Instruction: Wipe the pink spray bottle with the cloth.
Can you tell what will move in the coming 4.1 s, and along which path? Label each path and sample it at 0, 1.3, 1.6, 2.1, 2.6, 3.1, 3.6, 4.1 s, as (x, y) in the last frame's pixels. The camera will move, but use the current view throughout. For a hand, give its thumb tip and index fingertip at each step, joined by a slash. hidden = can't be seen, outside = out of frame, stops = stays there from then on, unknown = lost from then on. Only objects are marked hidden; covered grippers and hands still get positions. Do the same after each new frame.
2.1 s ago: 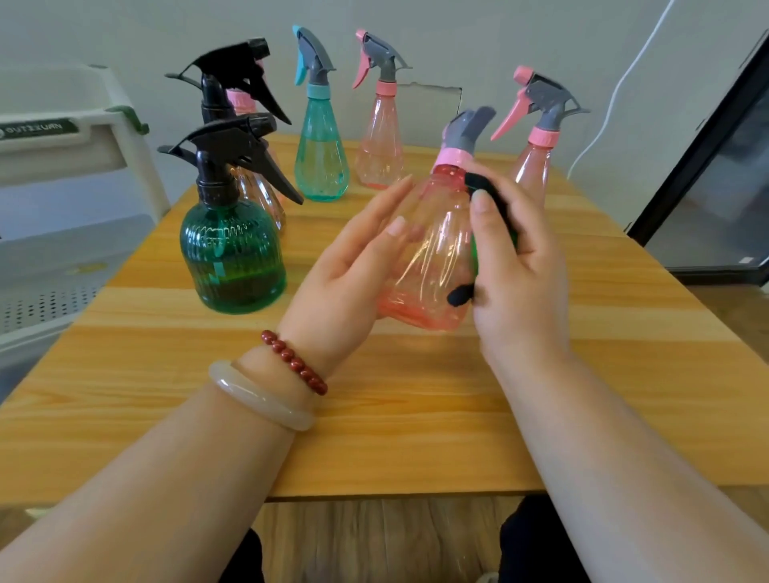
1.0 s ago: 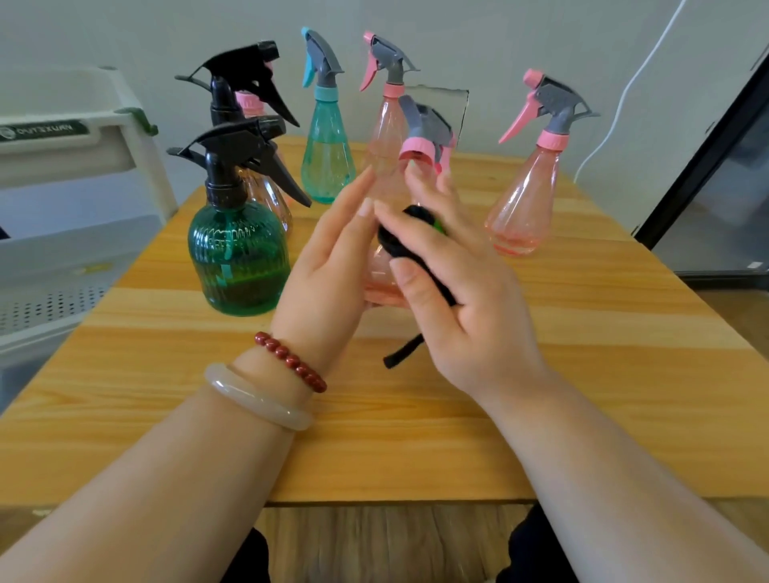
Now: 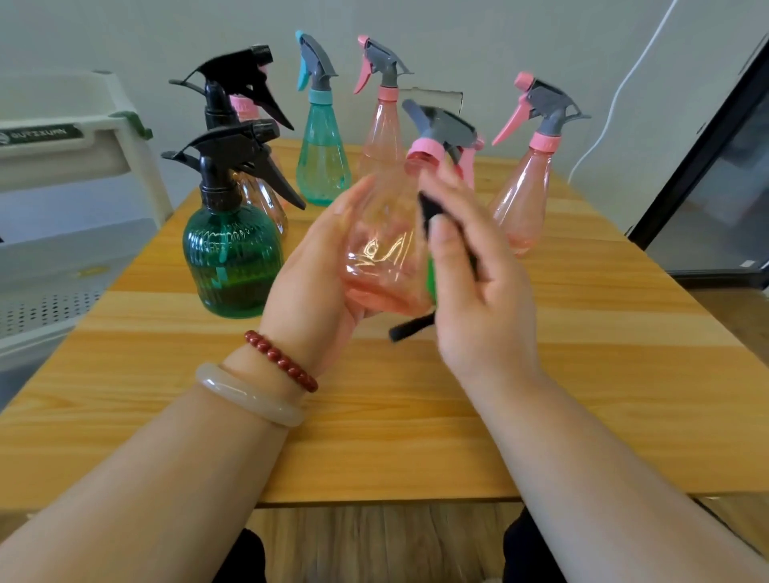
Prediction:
round pink spray bottle: (396, 222) (410, 227) (393, 218) (403, 277) (413, 284) (414, 279) stops
green and black cloth: (435, 252) (459, 245) (445, 250) (451, 284) (462, 274) (485, 270) (458, 275) (457, 283)
left hand: (358, 206)/(376, 179) (375, 210)/(406, 194) (358, 200)/(384, 179) (425, 262)/(429, 215) (423, 264)/(428, 221) (443, 250)/(422, 228) (430, 253)/(424, 229) (433, 250)/(421, 225)
right hand: (431, 225)/(415, 180) (440, 220)/(426, 181) (377, 259)/(419, 176) (454, 211)/(416, 239) (456, 234)/(440, 218) (483, 238)/(487, 212) (451, 236)/(451, 228) (452, 241)/(457, 233)

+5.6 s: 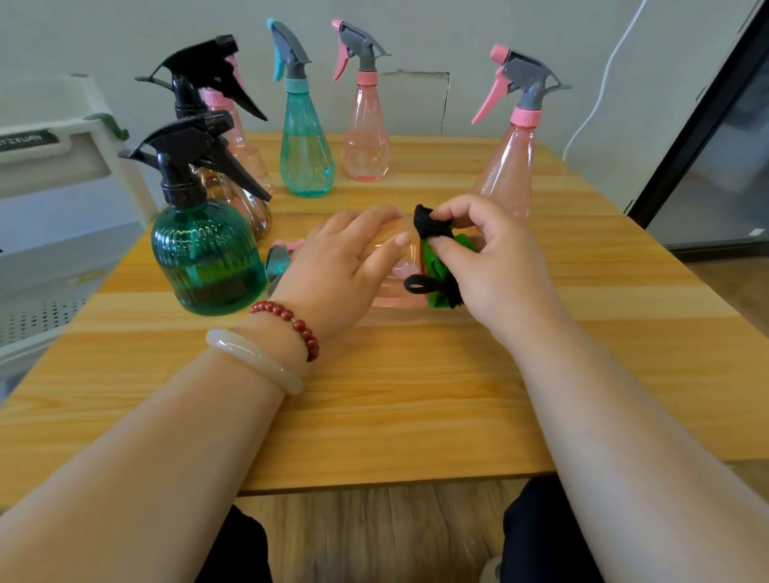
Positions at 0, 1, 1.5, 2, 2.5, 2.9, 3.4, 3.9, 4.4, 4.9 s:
green and black cloth: (439, 264) (447, 292) (446, 292) (461, 319) (454, 305) (446, 301) (437, 256) (441, 294) (441, 314) (445, 324)
right hand: (426, 234)/(423, 221) (421, 271)/(427, 258) (428, 274)/(427, 266) (438, 302)/(428, 296) (424, 274)/(426, 263) (429, 264)/(428, 261) (432, 218)/(419, 202) (438, 264)/(433, 257) (433, 282)/(435, 275) (428, 286)/(430, 278)

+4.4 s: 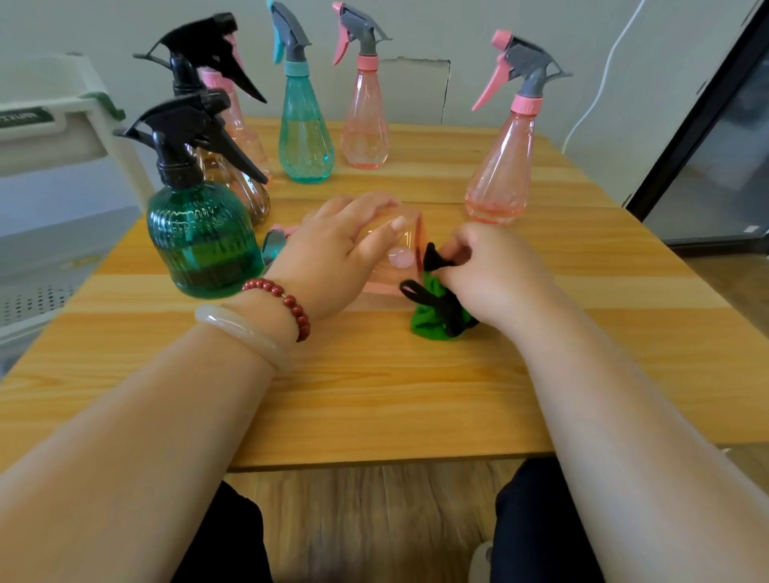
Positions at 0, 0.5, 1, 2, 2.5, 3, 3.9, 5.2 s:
round pink spray bottle: (387, 250) (385, 253) (382, 252) (379, 254) (381, 254) (382, 255) (376, 252) (355, 246)
green and black cloth: (439, 301) (443, 310) (432, 256) (440, 278) (446, 310) (451, 319) (437, 265) (492, 281)
left hand: (400, 217)/(394, 196) (399, 218)/(394, 196) (397, 218)/(392, 197) (399, 223)/(392, 201) (392, 221)/(390, 201) (399, 219)/(392, 200) (392, 221)/(391, 201) (371, 236)/(358, 181)
right hand: (431, 269)/(433, 262) (426, 273)/(428, 264) (435, 226)/(423, 211) (417, 249)/(423, 231) (415, 279)/(427, 264) (419, 291)/(426, 277) (421, 231)/(417, 209) (458, 219)/(443, 174)

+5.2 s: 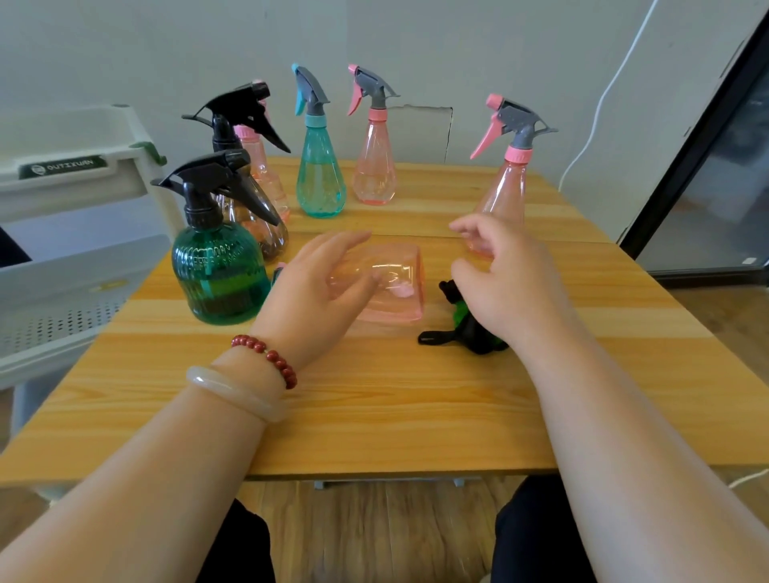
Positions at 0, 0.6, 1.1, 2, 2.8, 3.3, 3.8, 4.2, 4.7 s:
round pink spray bottle: (367, 279) (381, 279) (383, 220) (347, 256) (337, 202) (345, 177) stops
tapered pink spray bottle: (509, 184) (509, 184) (509, 184) (509, 184) (509, 184) (509, 184) (509, 184) (506, 184) (433, 192)
left hand: (381, 270)/(369, 222) (313, 275)/(318, 254) (409, 214)/(378, 217) (382, 292)/(321, 218) (361, 228)/(312, 189) (387, 203)/(356, 154) (473, 210)/(465, 182) (508, 218)/(494, 192) (447, 230)/(421, 203)
right hand: (457, 256)/(444, 217) (380, 311)/(415, 224) (370, 282)/(431, 224) (381, 291)/(407, 234) (442, 236)/(463, 203) (452, 249)/(467, 220) (447, 265)/(463, 238) (445, 276)/(460, 260) (419, 296)/(437, 269)

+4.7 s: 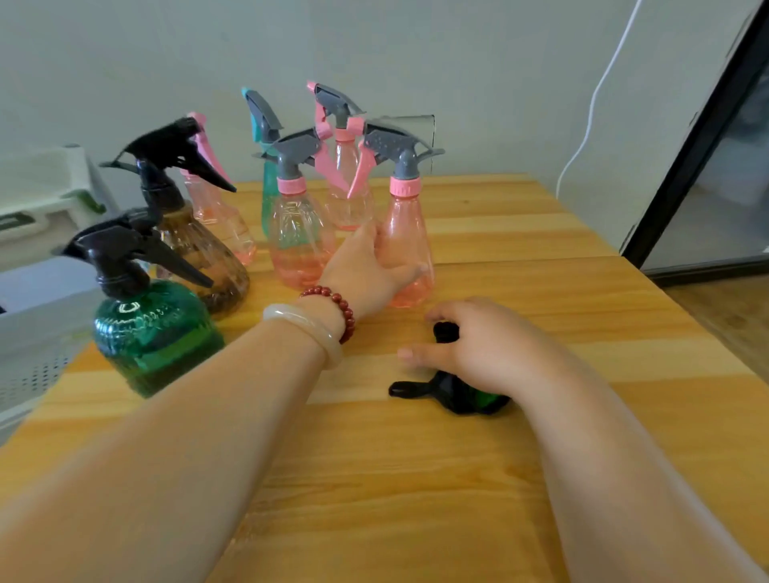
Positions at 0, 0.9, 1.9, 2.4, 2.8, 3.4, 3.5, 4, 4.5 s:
tapered pink spray bottle: (405, 222) (345, 281) (323, 295) (317, 299) (330, 295) stops
green and black cloth: (461, 382) (425, 276) (426, 218) (268, 206) (336, 209) (328, 215) (310, 206) (322, 214) (270, 228)
left hand: (425, 265)/(395, 234) (390, 289)/(330, 239) (295, 194)/(284, 148) (287, 196)/(303, 164) (292, 196)/(303, 169) (292, 193)/(305, 175) (290, 191)/(309, 169) (291, 196)/(310, 178) (294, 199)/(312, 174)
right hand: (392, 351)/(417, 311) (434, 252)/(420, 228) (457, 183)/(436, 140) (345, 174)/(321, 156) (386, 177)/(356, 172) (380, 176)/(351, 169) (371, 174)/(344, 167) (378, 174)/(349, 163) (349, 180)/(323, 161)

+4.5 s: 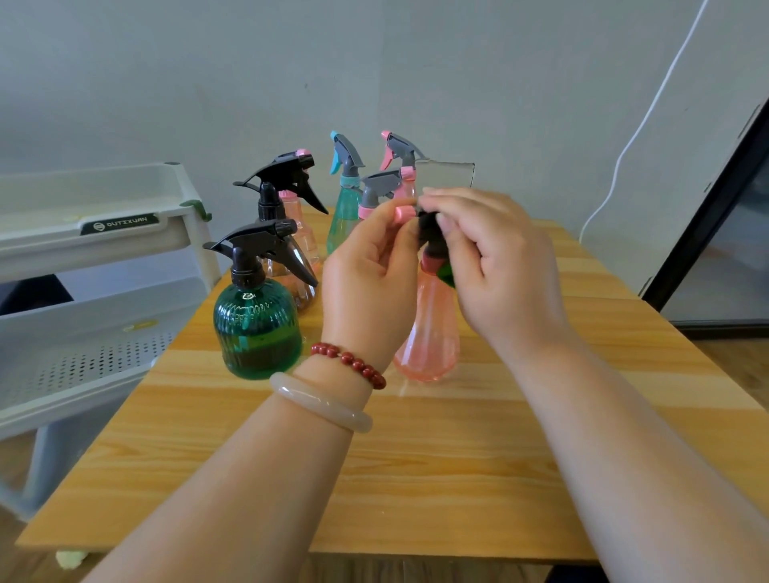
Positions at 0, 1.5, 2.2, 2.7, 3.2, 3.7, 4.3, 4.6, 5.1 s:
tapered pink spray bottle: (430, 298) (440, 295) (441, 300) (443, 300) (433, 307) (441, 302) (421, 291) stops
green and black cloth: (435, 240) (475, 255) (458, 262) (479, 259) (446, 268) (514, 266) (482, 274) (452, 290) (459, 284)
left hand: (409, 223)/(420, 206) (425, 199)/(456, 207) (430, 206)/(461, 216) (429, 211)/(458, 216) (427, 207)/(461, 227) (417, 213)/(437, 220) (428, 291)/(426, 263) (421, 285)/(417, 255) (424, 290)/(420, 255)
right hand: (452, 213)/(429, 197) (469, 249)/(463, 231) (463, 258)/(457, 243) (465, 249)/(464, 233) (435, 270)/(428, 255) (506, 249)/(507, 233) (472, 256)/(469, 240) (438, 279)/(432, 266) (446, 268)/(441, 256)

